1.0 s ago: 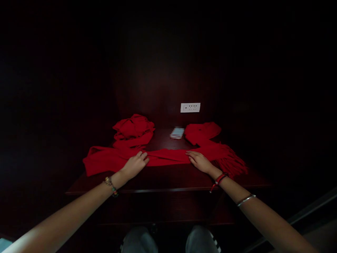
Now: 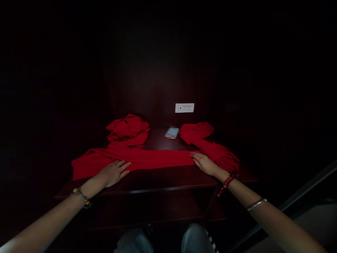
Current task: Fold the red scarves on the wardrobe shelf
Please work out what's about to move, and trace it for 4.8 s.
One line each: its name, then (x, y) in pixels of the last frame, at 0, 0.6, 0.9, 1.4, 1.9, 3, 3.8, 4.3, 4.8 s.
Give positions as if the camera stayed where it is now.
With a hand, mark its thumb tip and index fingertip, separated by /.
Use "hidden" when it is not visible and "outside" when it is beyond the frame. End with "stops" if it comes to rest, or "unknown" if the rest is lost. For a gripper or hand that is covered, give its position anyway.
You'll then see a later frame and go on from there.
long red fringed scarf: (161, 159) (161, 159) (160, 160) (160, 160) (175, 159) (177, 158) (169, 161) (170, 158) (171, 158)
left hand: (127, 171)/(129, 164) (126, 154)/(130, 153) (121, 170)/(131, 166) (129, 169)/(134, 163) (171, 165)/(171, 156) (174, 160)/(173, 152) (177, 154)/(179, 151) stops
right hand: (194, 160)/(189, 156) (190, 160)/(184, 159) (192, 163)/(185, 160) (195, 165)/(184, 162) (208, 158)/(205, 149) (214, 151)/(212, 145) (181, 167)/(181, 165) (186, 161)/(182, 156) (187, 161)/(187, 163)

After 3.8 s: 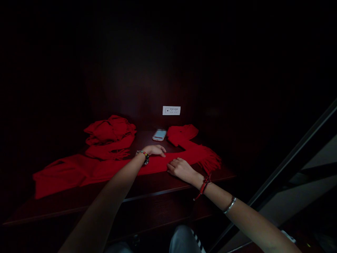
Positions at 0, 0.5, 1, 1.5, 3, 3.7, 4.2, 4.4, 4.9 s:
long red fringed scarf: (157, 164) (158, 162) (159, 161) (181, 147) (165, 161) (160, 164) (160, 165) (161, 165) (157, 166)
left hand: (165, 157)/(166, 154) (165, 152)/(169, 152) (165, 154)/(167, 152) (193, 133)/(193, 131) (181, 162)/(187, 157) (120, 167)/(120, 154) (109, 173)/(109, 163) (94, 167)/(97, 164) (62, 177)/(69, 165)
right hand: (169, 170)/(169, 168) (174, 163)/(170, 159) (175, 164)/(175, 166) (206, 142)/(200, 134) (211, 155)/(203, 150) (170, 170)/(165, 165) stops

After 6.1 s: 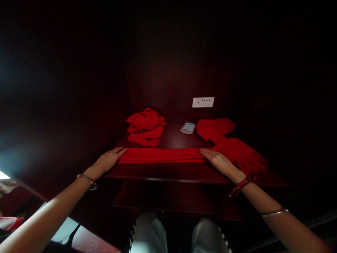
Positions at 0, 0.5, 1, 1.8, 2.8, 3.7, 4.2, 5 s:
long red fringed scarf: (184, 155) (185, 154) (185, 153) (178, 153) (179, 154) (186, 154) stops
left hand: (117, 157)/(127, 149) (110, 159)/(121, 151) (112, 162)/(121, 150) (148, 156)/(156, 151) (135, 161)/(151, 156) (133, 160)/(137, 154) (124, 158)/(133, 154) (126, 157)/(135, 150)
right hand: (209, 157)/(199, 152) (215, 155)/(203, 150) (216, 155)/(204, 151) (188, 158)/(179, 153) (193, 160)/(181, 155) (164, 165)/(162, 155) (172, 159)/(164, 154) (167, 164)/(159, 154)

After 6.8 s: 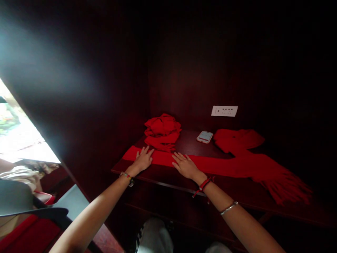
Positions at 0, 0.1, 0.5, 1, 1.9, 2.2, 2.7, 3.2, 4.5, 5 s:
long red fringed scarf: (203, 164) (203, 165) (204, 164) (205, 165) (206, 164) (208, 164) (204, 163) (205, 164) (201, 160) (195, 160)
left hand: (151, 158)/(153, 150) (157, 161)/(162, 153) (140, 155)/(141, 148) (158, 161)/(157, 153) (151, 153)/(147, 148) (149, 153)/(146, 148) (158, 163)/(164, 159) (155, 156)/(165, 153) (186, 160)/(186, 159) (190, 154)/(191, 152)
right hand: (173, 164)/(172, 155) (174, 163)/(173, 155) (176, 164)/(175, 156) (178, 167)/(176, 158) (178, 167)/(178, 157) (185, 170)/(185, 158) (194, 171)/(190, 163) (181, 167)/(179, 159) (211, 168)/(206, 161) (201, 167)/(200, 166)

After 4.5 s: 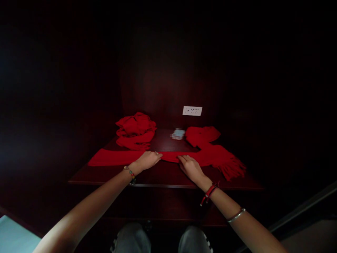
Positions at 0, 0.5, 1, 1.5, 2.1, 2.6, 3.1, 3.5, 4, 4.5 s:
long red fringed scarf: (174, 157) (169, 157) (168, 156) (195, 138) (214, 155) (203, 154) stops
left hand: (160, 159)/(161, 158) (165, 152)/(165, 151) (169, 152)/(170, 151) (201, 128)/(203, 126) (222, 142)/(222, 140) (190, 150)/(189, 144) (176, 157)/(177, 150) (174, 154)/(175, 151) (163, 153)/(172, 150) (168, 154)/(171, 154)
right hand: (182, 163)/(178, 157) (175, 163)/(174, 163) (175, 162)/(172, 157) (214, 137)/(207, 129) (234, 154)/(228, 145) (229, 155)/(219, 148) (224, 154)/(216, 147) (186, 169)/(181, 162) (183, 168)/(179, 162) (173, 167)/(171, 156)

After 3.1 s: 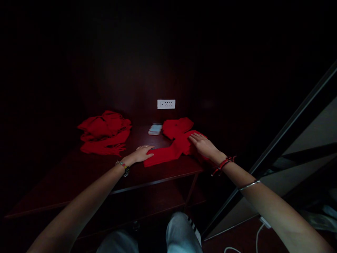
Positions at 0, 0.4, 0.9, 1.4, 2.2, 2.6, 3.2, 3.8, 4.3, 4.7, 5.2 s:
long red fringed scarf: (178, 147) (179, 146) (178, 147) (178, 146) (189, 133) (190, 145) (190, 141) (190, 143) (189, 145) (191, 144) (193, 144)
left hand: (154, 154)/(154, 147) (151, 152)/(153, 149) (140, 152)/(149, 148) (145, 153)/(148, 152) (188, 117)/(186, 111) (190, 135)/(191, 132) (185, 146)/(184, 131) (179, 148)/(185, 132) (180, 154)/(181, 138) (190, 153)/(186, 138) (190, 154)/(190, 137)
right hand: (195, 143)/(189, 137) (163, 164)/(158, 158) (160, 164)/(157, 159) (150, 165)/(147, 155) (201, 122)/(202, 119) (198, 136)/(195, 130) (196, 135)/(192, 133) (196, 137)/(193, 136) (196, 137)/(187, 135) (200, 139)/(190, 137) (202, 147)/(191, 137)

